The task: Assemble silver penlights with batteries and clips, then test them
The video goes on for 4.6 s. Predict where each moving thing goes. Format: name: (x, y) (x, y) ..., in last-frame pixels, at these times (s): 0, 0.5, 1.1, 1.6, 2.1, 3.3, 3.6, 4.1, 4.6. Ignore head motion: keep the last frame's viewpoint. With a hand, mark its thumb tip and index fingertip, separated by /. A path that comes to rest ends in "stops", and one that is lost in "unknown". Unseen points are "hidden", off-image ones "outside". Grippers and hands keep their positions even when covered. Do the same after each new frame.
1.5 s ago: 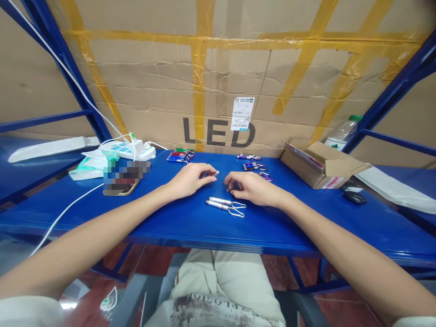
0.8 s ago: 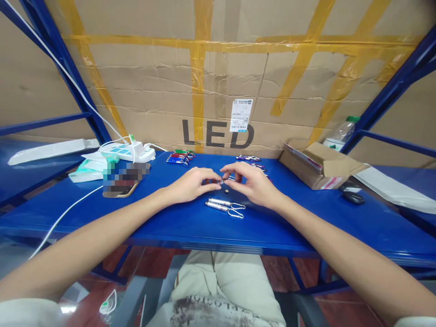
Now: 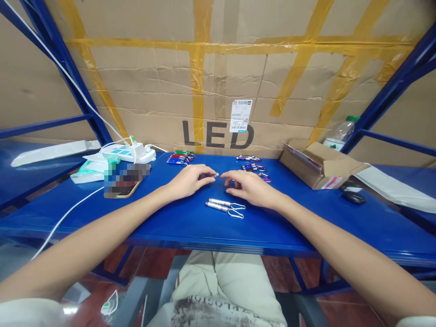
button cell battery: (227, 190) (227, 181) (223, 180) hidden hidden hidden hidden hidden hidden
left hand: (215, 179)/(217, 176) (216, 182)/(218, 180) (221, 186)/(223, 185) (219, 183)/(222, 182) (218, 182)/(223, 180) (220, 184)/(221, 184) (217, 181)/(217, 181) (219, 179)/(219, 178) (222, 179)/(221, 188)
right hand: (228, 191)/(219, 180) (230, 183)/(220, 169) (225, 180)/(219, 170) (234, 176)/(229, 172) (230, 184)/(228, 186) (224, 181)/(229, 183) (223, 181)/(229, 179) (224, 176)/(227, 177) (228, 177)/(228, 181)

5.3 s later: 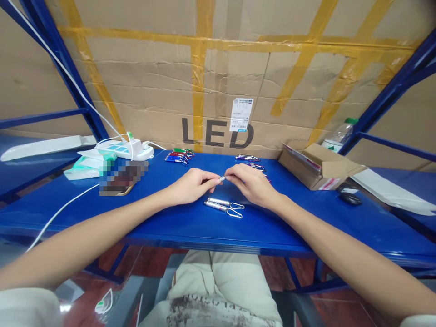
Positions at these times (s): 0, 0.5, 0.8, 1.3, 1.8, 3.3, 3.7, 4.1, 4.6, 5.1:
left hand: (222, 180)/(217, 191) (218, 182)/(217, 183) (217, 183)/(214, 180) (218, 180)/(218, 183) (220, 178)/(221, 185) (218, 177)/(220, 174) stops
right hand: (229, 177)/(226, 180) (225, 179)/(227, 183) (224, 179)/(227, 184) (224, 177)/(227, 182) (226, 178)/(227, 182) (235, 171)/(232, 172) (233, 180)/(233, 183) (232, 182)/(233, 186) (231, 180)/(228, 182) (228, 183)/(225, 185)

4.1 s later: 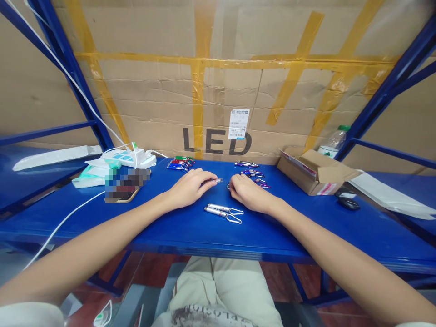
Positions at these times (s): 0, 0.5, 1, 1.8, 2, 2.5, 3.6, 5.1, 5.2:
silver metal clip: (229, 186) (227, 185) (226, 190) (228, 190) (228, 189) (226, 187) (224, 180) stops
left hand: (216, 183)/(218, 180) (217, 183)/(219, 181) (216, 183)/(218, 181) (217, 184)/(218, 182) (217, 183)/(218, 183) (218, 187)/(218, 187) (220, 186)/(221, 193) (216, 180)/(218, 181) (216, 180)/(218, 182)
right hand: (231, 188)/(233, 192) (230, 187)/(228, 188) (228, 189)/(225, 192) (230, 189)/(230, 192) (231, 187)/(233, 194) (229, 190)/(226, 189) (228, 183)/(219, 182) (226, 180)/(226, 185) (226, 180)/(227, 187)

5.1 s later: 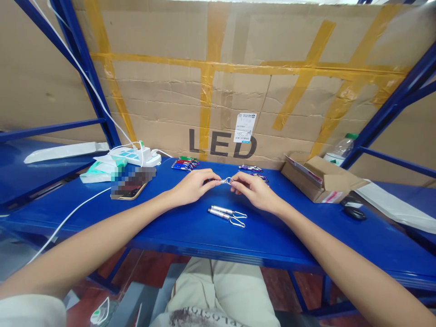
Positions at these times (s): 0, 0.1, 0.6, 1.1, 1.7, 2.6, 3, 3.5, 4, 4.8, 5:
silver penlight: (220, 182) (220, 182) (220, 183) (220, 191) (220, 197) (222, 203) (221, 205) (216, 195) (219, 196) (219, 194) (221, 191)
silver penlight: (222, 209) (222, 209) (222, 209) (222, 209) (222, 209) (222, 209) (222, 209) (218, 198) (221, 200) (221, 197) (220, 195)
silver penlight: (219, 213) (219, 213) (219, 213) (219, 213) (219, 213) (219, 213) (219, 213) (220, 201) (221, 203) (221, 199) (223, 198)
silver metal clip: (229, 181) (229, 181) (229, 184) (232, 191) (233, 201) (236, 205) (238, 207) hidden hidden hidden hidden
silver penlight end cap: (223, 182) (223, 182) (224, 183) (225, 191) (226, 200) (228, 203) (230, 206) hidden hidden hidden hidden
left hand: (221, 182)/(222, 183) (221, 181)/(222, 184) (220, 181)/(220, 185) (223, 191)/(222, 190) (220, 197)/(223, 197) (223, 203)/(223, 203) (224, 223)/(230, 207) (222, 203)/(218, 197) (223, 208)/(224, 196) (217, 168)/(216, 181) (209, 158)/(212, 170)
right hand: (231, 183)/(230, 187) (231, 183)/(231, 189) (232, 184)/(227, 188) (232, 184)/(238, 193) (232, 198)/(239, 202) (238, 200)/(240, 201) (233, 195)/(237, 199) (226, 204)/(230, 199) (229, 204)/(228, 202) (226, 197)/(226, 197) (227, 193)/(221, 194)

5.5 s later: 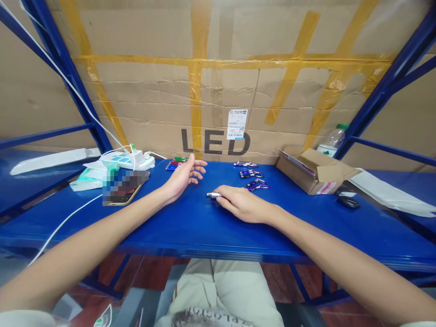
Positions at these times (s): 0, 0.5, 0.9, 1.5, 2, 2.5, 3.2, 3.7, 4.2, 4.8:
right hand: (216, 200)/(212, 202) (219, 196)/(217, 201) (218, 194)/(220, 199) (218, 193)/(220, 198) (218, 193)/(221, 198) (219, 194)/(221, 200) (219, 196)/(221, 202) (217, 198)/(216, 203) (220, 193)/(221, 199) (218, 206)/(208, 203)

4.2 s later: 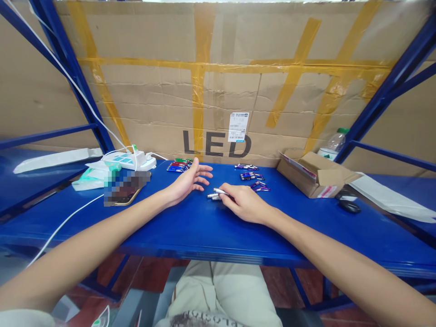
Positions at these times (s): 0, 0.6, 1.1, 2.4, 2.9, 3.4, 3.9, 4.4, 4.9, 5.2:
silver penlight: hidden hidden hidden (221, 187) (220, 190) (221, 191) (222, 188) (221, 189) (223, 203) (225, 206)
silver penlight: (220, 191) (215, 203) (216, 211) (221, 211) stops
left hand: (200, 155)/(212, 170) (199, 155)/(211, 169) (199, 156)/(210, 170) (193, 151)/(208, 165) (192, 150)/(209, 164) (193, 151)/(211, 165) (194, 152)/(212, 167) stops
right hand: (221, 195)/(222, 201) (218, 208)/(209, 205) (217, 214)/(223, 212) (222, 191)/(217, 191) (222, 195)/(218, 196) (221, 195)/(224, 199) (222, 192)/(223, 196) (222, 193)/(222, 197) (220, 202)/(220, 204) (223, 196)/(213, 194)

